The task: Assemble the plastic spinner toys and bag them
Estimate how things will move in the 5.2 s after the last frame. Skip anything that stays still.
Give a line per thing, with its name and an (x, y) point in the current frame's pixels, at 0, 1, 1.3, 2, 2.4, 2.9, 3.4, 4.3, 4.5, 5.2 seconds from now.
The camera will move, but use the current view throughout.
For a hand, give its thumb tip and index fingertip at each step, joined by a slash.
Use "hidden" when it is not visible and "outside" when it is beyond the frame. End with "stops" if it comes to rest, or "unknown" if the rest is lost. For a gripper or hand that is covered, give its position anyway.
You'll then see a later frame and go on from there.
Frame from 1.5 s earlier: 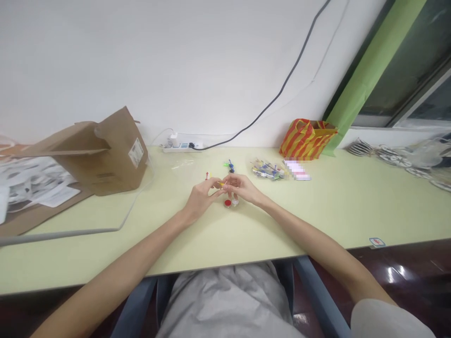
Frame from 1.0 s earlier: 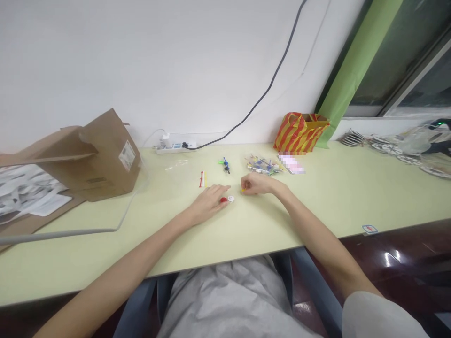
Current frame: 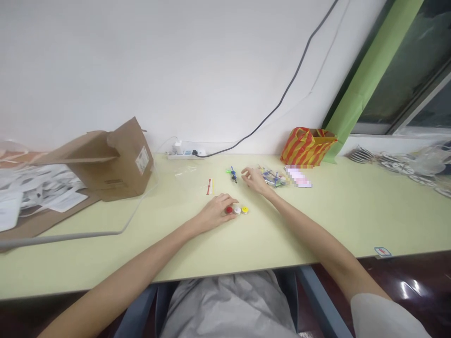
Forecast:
blue spinner base: (233, 173) (248, 166) (249, 167) (229, 198) (220, 197) (198, 183) (200, 185) (204, 187) (204, 188) (205, 185)
blue spinner arrow: (233, 171) (247, 164) (249, 165) (231, 198) (241, 195) (220, 180) (221, 187) stops
left hand: (238, 216)/(239, 208) (225, 197)/(230, 190) (223, 196)/(228, 188) (232, 202)/(230, 203) (222, 201)/(221, 203) (203, 184)/(203, 185) (202, 185)/(202, 185) (209, 188)/(206, 190) stops
right hand: (243, 177)/(241, 175) (250, 172)/(247, 165) (249, 172)/(248, 169) (229, 195)/(232, 197) (237, 190)/(240, 195) (222, 180)/(222, 181) (222, 186)/(220, 187) (219, 184)/(214, 183) (219, 180)/(214, 181) (218, 186)/(217, 187)

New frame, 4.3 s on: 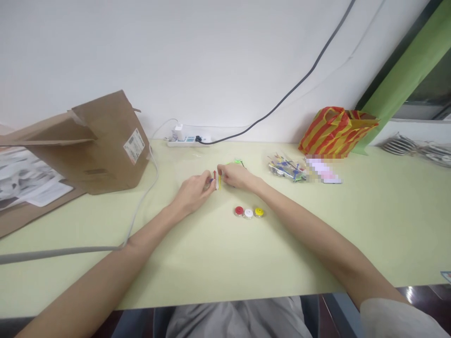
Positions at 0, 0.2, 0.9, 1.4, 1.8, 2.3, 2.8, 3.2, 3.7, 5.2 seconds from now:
blue spinner base: (209, 180) (209, 182) (210, 178) (212, 175) (212, 175) (270, 196) (268, 208) stops
black spinner arrow: (245, 167) (245, 167) (245, 167) (245, 167) (245, 167) (245, 167) (245, 167) (245, 167) (245, 167) (228, 162)
left hand: (215, 182)/(212, 184) (214, 181)/(212, 184) (215, 181)/(212, 184) (216, 178)/(211, 178) (216, 179)/(211, 180) (239, 202)/(245, 188) (249, 217)/(255, 203) (250, 216)/(255, 212) (249, 211)/(255, 200) (204, 168)/(207, 178)
right hand: (227, 177)/(220, 175) (227, 172)/(220, 173) (226, 179)/(224, 180) (215, 172)/(218, 176) (213, 179)/(214, 179) (274, 202)/(271, 198) (272, 216)/(264, 211) (269, 220)/(265, 210) (251, 168)/(251, 166) (227, 165)/(230, 166)

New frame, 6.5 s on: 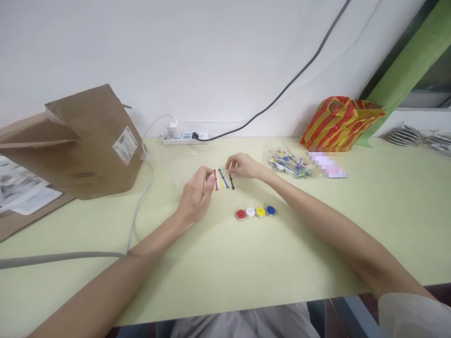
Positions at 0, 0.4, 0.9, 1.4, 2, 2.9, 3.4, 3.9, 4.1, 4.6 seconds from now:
black spinner base: hidden hidden (218, 180) (226, 187) (261, 195) (280, 203) (282, 209) stops
green spinner base: (239, 158) (239, 158) (239, 158) (239, 158) (239, 158) (239, 158) (239, 158) (239, 158) (240, 160) (240, 197)
green spinner arrow: (239, 156) (239, 156) (239, 156) (239, 156) (239, 156) (239, 156) (239, 156) (239, 156) (240, 158) (238, 194)
left hand: (213, 175)/(214, 182) (214, 175)/(215, 182) (224, 183)/(218, 177) (235, 190)/(219, 195) (253, 223)/(259, 202) (244, 218)/(242, 203) (244, 216)/(244, 205) (240, 202)/(244, 191) (232, 195)/(237, 186) (245, 204)/(244, 200)
right hand: (229, 173)/(227, 170) (229, 177)/(226, 177) (225, 174)/(224, 173) (234, 193)/(231, 185) (266, 194)/(264, 195) (286, 204)/(281, 205) (287, 201)/(286, 200) (244, 161)/(236, 153) (242, 163)/(236, 159) (246, 196)/(241, 193)

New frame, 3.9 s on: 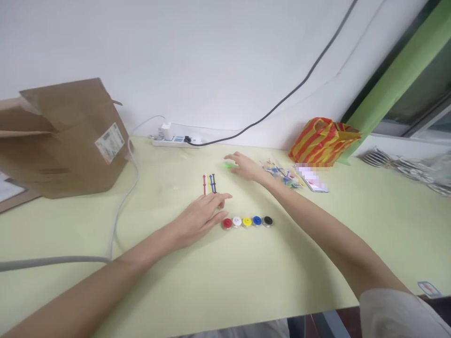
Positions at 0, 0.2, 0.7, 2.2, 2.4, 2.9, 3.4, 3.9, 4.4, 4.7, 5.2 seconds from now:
green spinner base: (230, 166) (231, 168) (227, 206) (242, 232) (228, 218) (222, 215) (224, 212) (220, 201) (248, 199) (280, 212) hidden
green spinner arrow: (230, 164) (231, 166) (225, 203) (241, 220) (246, 223) (225, 189) (218, 189) (217, 181) stops
left hand: (227, 211)/(232, 200) (220, 203)/(226, 194) (231, 213)/(232, 208) (236, 232)/(233, 235) (228, 219)/(219, 226) (232, 222)/(211, 225) (231, 220)/(213, 224) (228, 210)/(210, 215) (235, 219)/(236, 204) (254, 228)/(268, 213) (274, 232)/(291, 215)
right hand: (235, 169)/(228, 161) (233, 171)/(227, 166) (233, 205)/(229, 202) (245, 233)/(248, 229) (244, 219)/(245, 218) (222, 183)/(222, 179) (219, 187)/(219, 188) (219, 174)/(223, 183) (246, 210)/(255, 203) (283, 225)/(286, 218) (283, 209)/(286, 207)

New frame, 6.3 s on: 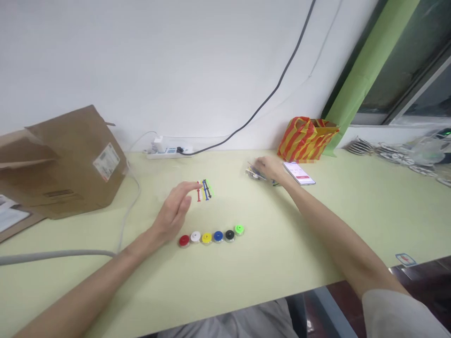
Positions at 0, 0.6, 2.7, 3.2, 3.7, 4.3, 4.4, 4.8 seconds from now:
clear plastic bag: (262, 169) (179, 190) (241, 108) (243, 107) (239, 110) (228, 132) (225, 139) (236, 160)
red arrow spinner toy: hidden (146, 184) hidden hidden (236, 248) (226, 175) (229, 179) (231, 183)
green arrow spinner toy: hidden (166, 186) (246, 116) (247, 117) (243, 121) (234, 141) (231, 147) (236, 163)
black arrow spinner toy: hidden hidden (249, 130) (251, 130) (246, 133) (242, 149) (242, 154) (248, 160)
yellow arrow spinner toy: hidden hidden (255, 123) (257, 124) (252, 126) (244, 139) (243, 144) (246, 152)
right hand: (259, 163)/(257, 165) (189, 186)/(194, 182) (252, 133)/(256, 131) (253, 132)/(256, 130) (252, 136)/(255, 134) (246, 148)/(250, 145) (246, 152)/(249, 149) (252, 159)/(254, 154)

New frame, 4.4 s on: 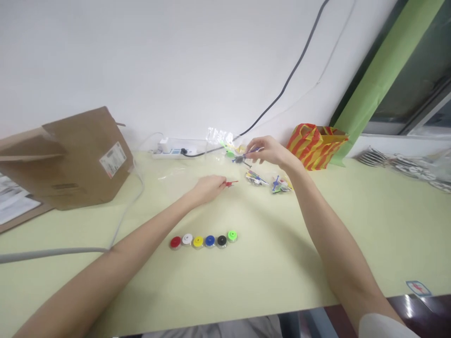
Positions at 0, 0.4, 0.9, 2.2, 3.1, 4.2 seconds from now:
clear plastic bag: (224, 144) (235, 165) (245, 170) (258, 144) (167, 183) (170, 181)
green arrow spinner toy: (230, 152) (236, 169) hidden (243, 192) stops
black arrow spinner toy: (240, 160) (247, 166) (255, 168) (253, 188) stops
yellow arrow spinner toy: (242, 149) (245, 158) (251, 161) (236, 188) stops
left hand: (224, 185)/(223, 190) (212, 188)/(217, 183) (201, 194)/(208, 193) (204, 195)/(212, 189) (160, 172)/(133, 162) (175, 187)/(175, 188)
right hand: (245, 158)/(248, 155) (252, 164)/(253, 160) (256, 166)/(260, 159) (264, 130)/(263, 133) (213, 172)/(208, 173) (247, 175)/(244, 170)

